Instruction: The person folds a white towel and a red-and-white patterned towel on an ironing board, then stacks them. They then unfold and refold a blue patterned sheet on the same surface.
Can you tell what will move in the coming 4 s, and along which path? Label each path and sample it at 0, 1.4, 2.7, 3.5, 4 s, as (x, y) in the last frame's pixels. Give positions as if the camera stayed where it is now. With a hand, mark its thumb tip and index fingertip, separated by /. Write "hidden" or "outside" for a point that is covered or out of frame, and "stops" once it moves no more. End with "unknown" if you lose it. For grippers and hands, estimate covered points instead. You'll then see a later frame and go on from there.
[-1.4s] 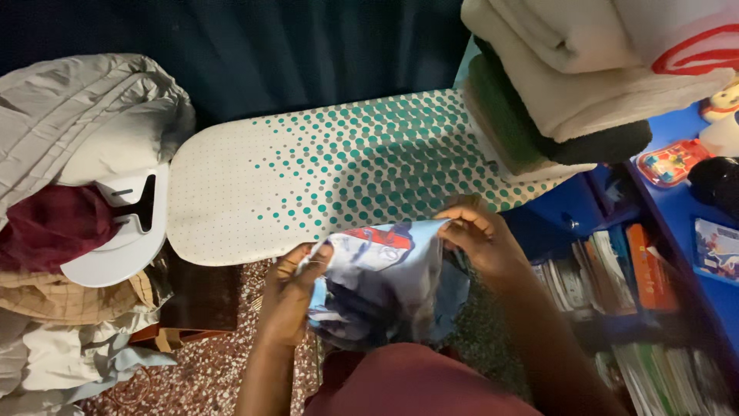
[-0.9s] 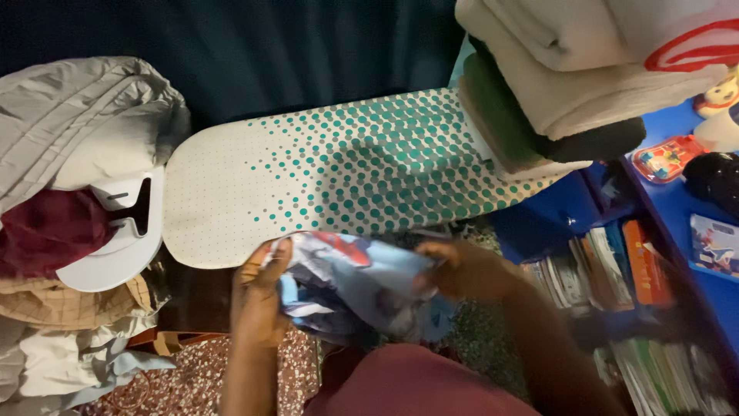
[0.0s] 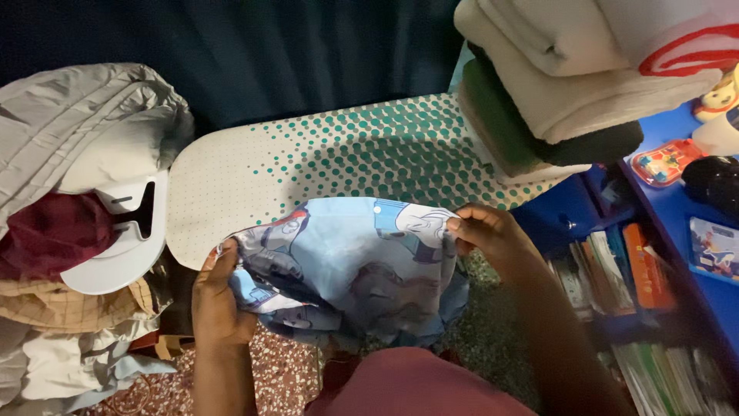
blue cartoon-patterned sheet: (352, 268) (399, 288) (406, 294) (444, 289) (449, 279)
left hand: (231, 245)/(240, 236) (328, 267)/(344, 277) (374, 283)/(373, 266) (213, 276)/(209, 267) (341, 269)/(338, 254)
right hand: (450, 224)/(447, 229) (463, 231)/(463, 214) (437, 292)/(416, 276) (682, 160)/(690, 160) (620, 166)/(592, 183)

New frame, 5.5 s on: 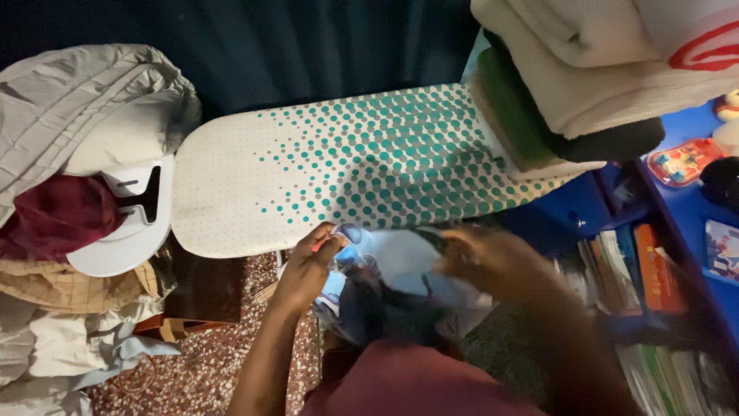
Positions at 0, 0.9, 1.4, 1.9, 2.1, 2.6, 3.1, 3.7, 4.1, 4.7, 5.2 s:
blue cartoon-patterned sheet: (393, 283) (454, 262) (465, 271) (468, 287) (452, 289) (375, 288) (365, 288) (387, 261) (393, 256) (365, 244) (393, 277)
left hand: (337, 238)/(345, 229) (305, 286)/(295, 253) (252, 342)/(234, 334) (260, 309)/(255, 298) (296, 275)/(292, 269) (348, 237)/(351, 224) (351, 248)/(355, 228) (304, 233)/(297, 214) (308, 232)/(306, 225) (211, 169)/(198, 169) (92, 213)/(92, 223)
right hand: (446, 266)/(447, 247) (659, 111)/(664, 110) unknown

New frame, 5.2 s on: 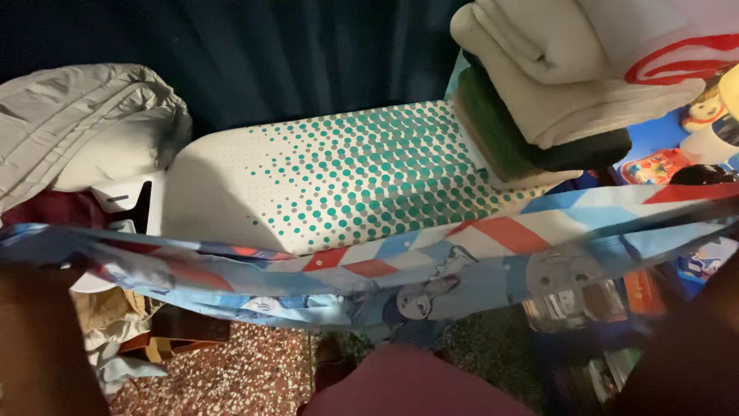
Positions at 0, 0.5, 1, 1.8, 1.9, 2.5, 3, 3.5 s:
blue cartoon-patterned sheet: (387, 283) (375, 297) (369, 310) (374, 312) (374, 312) (377, 300) (362, 295) (363, 300)
left hand: (90, 223)/(89, 234) (40, 252)/(49, 261) (18, 254)/(39, 259) (51, 212)/(85, 211) (64, 206)/(100, 205) (150, 224)/(144, 220) (142, 228)/(147, 246) (152, 225)/(160, 234)
right hand: outside/(728, 163) (724, 184)/(700, 189) (705, 178)/(682, 184) (680, 163)/(659, 171) (671, 158)/(656, 172) (643, 182)/(623, 198) (556, 212)/(552, 193) (565, 197)/(556, 190)

